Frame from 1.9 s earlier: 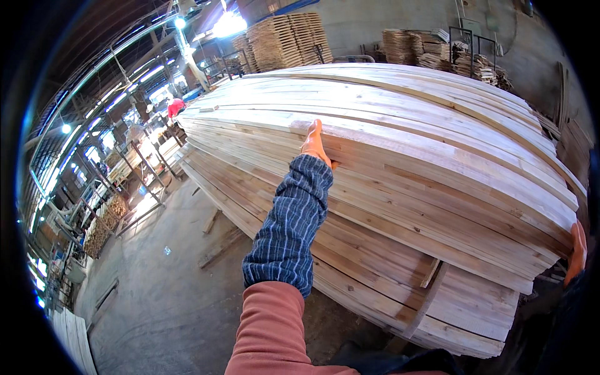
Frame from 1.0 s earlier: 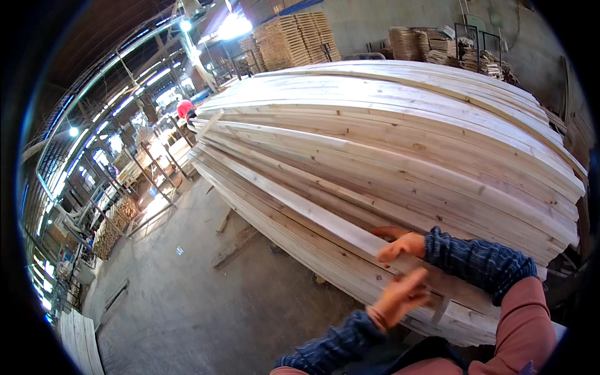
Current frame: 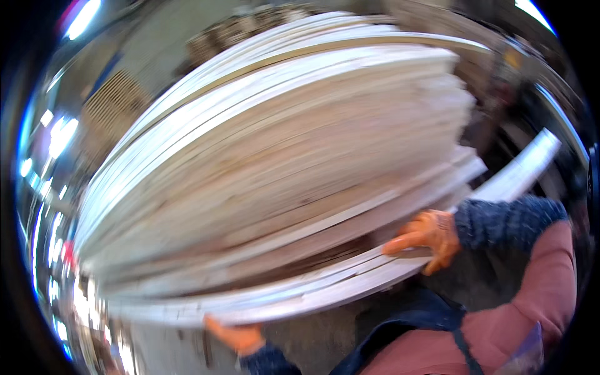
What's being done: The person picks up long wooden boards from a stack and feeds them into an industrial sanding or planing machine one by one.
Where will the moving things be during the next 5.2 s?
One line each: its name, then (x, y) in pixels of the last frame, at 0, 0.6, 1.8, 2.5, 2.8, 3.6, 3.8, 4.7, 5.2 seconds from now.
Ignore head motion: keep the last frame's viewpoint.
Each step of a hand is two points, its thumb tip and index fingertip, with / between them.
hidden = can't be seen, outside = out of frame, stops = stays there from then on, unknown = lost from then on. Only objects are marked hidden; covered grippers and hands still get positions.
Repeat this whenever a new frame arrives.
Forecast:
bundle of long pale wooden boards: (253, 305) (351, 290) (353, 304) (411, 277) (413, 270) (446, 247) (469, 222) (519, 177) (524, 172)
left hand: (206, 318)/(216, 298) (271, 296)/(248, 292) (361, 331)/(349, 311) (410, 295)/(405, 264) (396, 302)/(392, 269) (363, 301)/(350, 282) (371, 290)/(356, 270) (469, 233)/(459, 209) (451, 245)/(439, 221)
right hand: (427, 271)/(385, 250) (445, 269)/(427, 248) (456, 259)/(434, 248) (456, 258)/(442, 243) (450, 260)/(433, 244) (544, 168)/(547, 146) unknown

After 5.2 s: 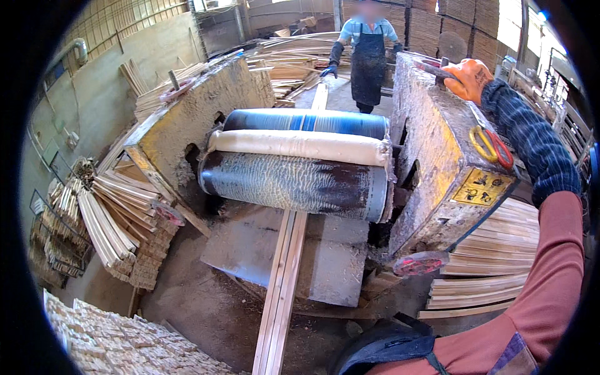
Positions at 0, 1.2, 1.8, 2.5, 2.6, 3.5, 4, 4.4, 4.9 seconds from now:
bundle of long pale wooden boards: (286, 262) (299, 230) (299, 226) (291, 230) (340, 93) stops
red handwheel: (441, 72) (426, 70) (441, 70) (425, 63) (420, 62) (434, 65) (413, 63) (437, 68) (426, 70)
left hand: outside outside outside/(234, 373) outside/(241, 371) (277, 374)/(242, 367) (295, 370)/(267, 370) (299, 349)/(270, 345) outside/(266, 374) (298, 352)/(274, 348)
right hand: (445, 81)/(446, 73) (418, 79)/(427, 66) (442, 51)/(439, 47) (413, 62)/(427, 56) (403, 64)/(419, 51) (428, 75)/(428, 58) (401, 66)/(416, 58) (416, 64)/(433, 62) (413, 71)/(425, 65)

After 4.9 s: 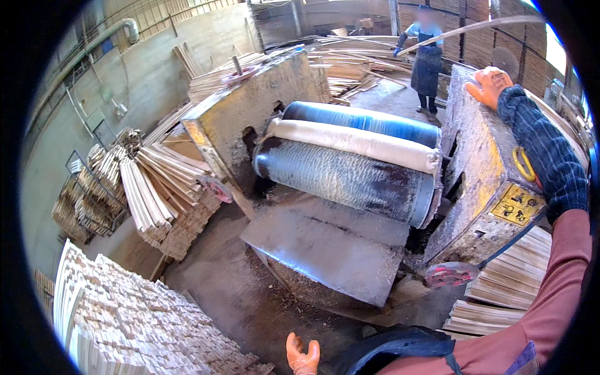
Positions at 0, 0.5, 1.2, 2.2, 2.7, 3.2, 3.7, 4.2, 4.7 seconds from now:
left hand: (315, 342)/(292, 334) (309, 345)/(286, 339) (307, 355)/(286, 348) (315, 362)/(294, 355) (296, 370)/(274, 363) outside outside unknown
right hand: (468, 85)/(480, 80) (473, 83)/(487, 87) (460, 79)/(477, 79) (485, 80)/(490, 89) (450, 101)/(444, 96) (335, 287)/(328, 275) (293, 333)/(289, 327) outside outside

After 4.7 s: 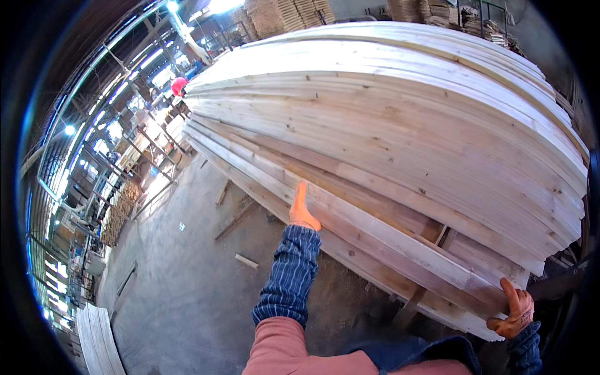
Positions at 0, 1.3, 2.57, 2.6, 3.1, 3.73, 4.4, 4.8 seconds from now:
bundle of long pale wooden boards: (286, 178) (288, 195) (300, 199) (299, 200) (287, 192) (278, 171) (264, 151) (246, 153)
long thin wooden strip: hidden (340, 176) (375, 183) (373, 183) (336, 187) (315, 177) (298, 160) (276, 163)
left hand: (318, 217)/(302, 185) (308, 195)/(293, 201) (318, 191)/(296, 197) (320, 191)/(297, 196) (315, 191)/(287, 203) (318, 206)/(309, 203) (227, 238)/(230, 235) (201, 173)/(202, 166)
right hand: (494, 327)/(505, 285) (476, 301)/(477, 290) (461, 236)/(455, 215) (461, 237)/(455, 215) (468, 260)/(457, 240) (439, 253)/(443, 246) (341, 177)/(350, 178) (232, 163)/(245, 144)

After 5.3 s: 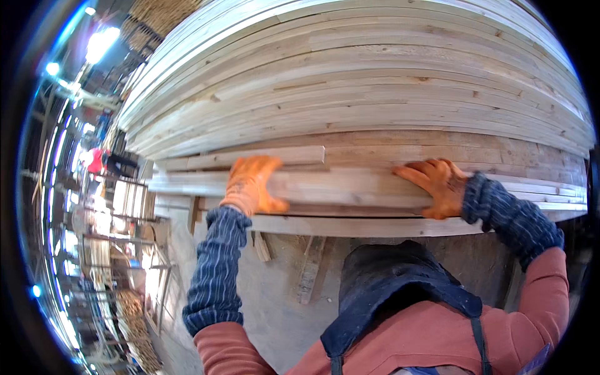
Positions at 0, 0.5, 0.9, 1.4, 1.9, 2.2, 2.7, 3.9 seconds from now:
bundle of long pale wooden boards: (328, 189) (320, 222) (323, 223) (329, 226) (338, 214) (344, 221) (407, 207) (437, 344)
long thin wooden strip: (483, 180) (468, 190) (464, 185) (465, 184) (477, 189) (479, 192) hidden hidden
short thin wooden strip: (230, 158) (233, 158) (231, 171) (230, 174) (244, 181) (248, 176) hidden hidden
left hand: (281, 203)/(280, 166) (280, 164)/(281, 143) (279, 178)/(286, 162) (283, 190)/(296, 179) (306, 193)/(319, 187) (321, 212)/(330, 183) (349, 226)/(367, 179) (403, 347)/(426, 321)
right hand: (426, 212)/(398, 168) (444, 239)/(417, 193) (446, 239)/(421, 192) (444, 238)/(421, 192) (445, 237)/(420, 190) (446, 239)/(419, 191) (434, 228)/(414, 178) unknown

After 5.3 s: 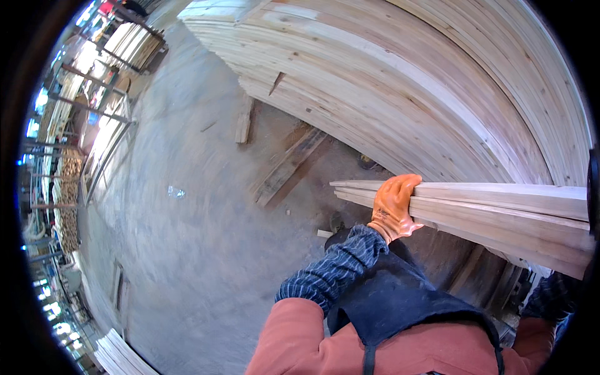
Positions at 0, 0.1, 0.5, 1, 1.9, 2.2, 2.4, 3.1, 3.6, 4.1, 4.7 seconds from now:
bundle of long pale wooden boards: (534, 220) (539, 219) (513, 285) (523, 314) (523, 266) (528, 270) (532, 276) (525, 276) (536, 281) (539, 287) (536, 286)
left hand: (421, 218)/(420, 178) (408, 214)/(406, 178) (398, 224)/(410, 197) (416, 244)/(428, 223) (510, 249)/(517, 238) (515, 258)/(521, 247) (518, 264)/(524, 254) (521, 282)/(527, 269) (532, 286)/(541, 274) (527, 291)/(535, 277) (534, 289)/(529, 280)

